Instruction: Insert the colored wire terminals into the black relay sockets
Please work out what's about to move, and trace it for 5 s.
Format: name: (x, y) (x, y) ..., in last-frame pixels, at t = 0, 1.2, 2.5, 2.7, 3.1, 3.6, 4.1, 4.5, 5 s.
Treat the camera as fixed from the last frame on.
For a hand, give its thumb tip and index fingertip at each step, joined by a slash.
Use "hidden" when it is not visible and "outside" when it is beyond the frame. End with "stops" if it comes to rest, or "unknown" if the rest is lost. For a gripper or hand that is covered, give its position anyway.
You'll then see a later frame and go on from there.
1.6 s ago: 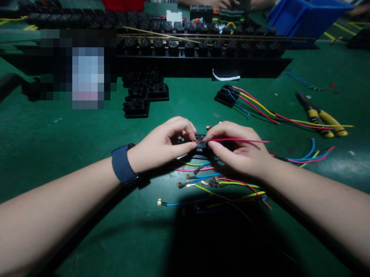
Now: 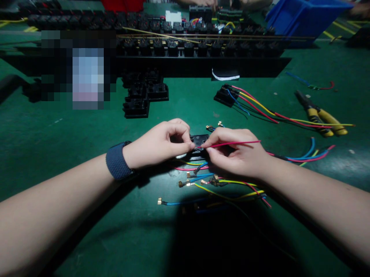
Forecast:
red wire with terminal: (228, 143) (226, 141) (224, 171) (222, 169) (202, 152) (199, 147) stops
left hand: (195, 147)/(187, 151) (197, 145)/(187, 150) (195, 144)/(197, 138) (191, 141)/(195, 137) (190, 139)/(192, 134) (190, 140)/(194, 135) stops
right hand: (211, 151)/(207, 152) (206, 150)/(205, 151) (206, 154)/(204, 155) (205, 155)/(201, 154) (208, 146)/(209, 145) (204, 151)/(208, 152) (203, 150)/(195, 134) (204, 149)/(196, 140) (204, 150)/(196, 141)

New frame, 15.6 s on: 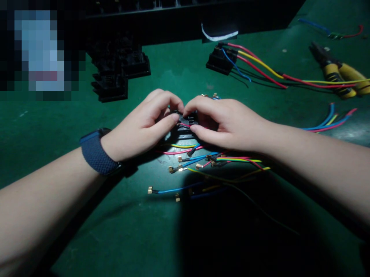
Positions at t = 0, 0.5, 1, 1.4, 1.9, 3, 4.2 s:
black relay socket: (185, 123) (185, 123) (185, 123) (184, 123) (184, 121) (182, 114) (182, 125)
red wire with terminal: (187, 125) (187, 126) (187, 126) (187, 126) (187, 124) (188, 121) (191, 135)
blue wire with terminal: (197, 146) (197, 146) (197, 146) (197, 146) (197, 146) (199, 143) (201, 119)
left hand: (182, 118)/(184, 114) (181, 118)/(184, 113) (180, 118)/(184, 114) (180, 117)/(184, 114) (180, 114)/(187, 109) (193, 150)/(190, 144) (174, 131)/(186, 116)
right hand: (193, 129)/(185, 119) (193, 130)/(185, 120) (193, 129)/(185, 120) (193, 130)/(185, 120) (193, 130)/(184, 118) (196, 127)/(184, 115) (197, 124)/(193, 126)

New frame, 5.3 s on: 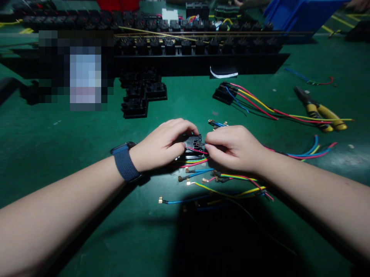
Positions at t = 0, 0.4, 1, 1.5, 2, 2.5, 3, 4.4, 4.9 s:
blue wire with terminal: (206, 144) (206, 146) (204, 147) (204, 148) (204, 148) (203, 148) (201, 147) (198, 151) (200, 151)
left hand: (184, 144)/(197, 136) (186, 143)/(197, 137) (195, 145)/(198, 137) (197, 148)/(199, 140) (198, 149)/(199, 140) (197, 148)/(197, 140) (198, 147)/(197, 140) (191, 146)/(199, 141) (190, 144)/(198, 141)
right hand: (207, 148)/(216, 155) (208, 148)/(217, 156) (207, 149)/(218, 157) (206, 152)/(217, 159) (205, 153)/(218, 158) (205, 152)/(212, 159) (204, 151)/(202, 153) (206, 156)/(196, 154) (202, 162)/(200, 161)

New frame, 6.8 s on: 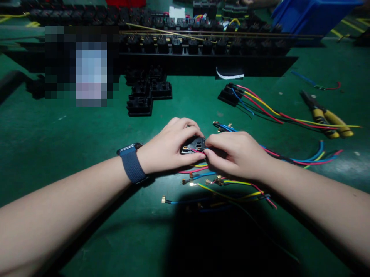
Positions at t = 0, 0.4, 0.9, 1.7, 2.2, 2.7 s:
blue wire with terminal: (206, 149) (210, 151) (205, 156) (205, 156) (217, 158) (217, 159)
left hand: (206, 158)/(203, 140) (205, 155)/(207, 136) (197, 158)/(210, 141) (194, 157)/(209, 141) (191, 155)/(207, 139) (191, 156)/(206, 141)

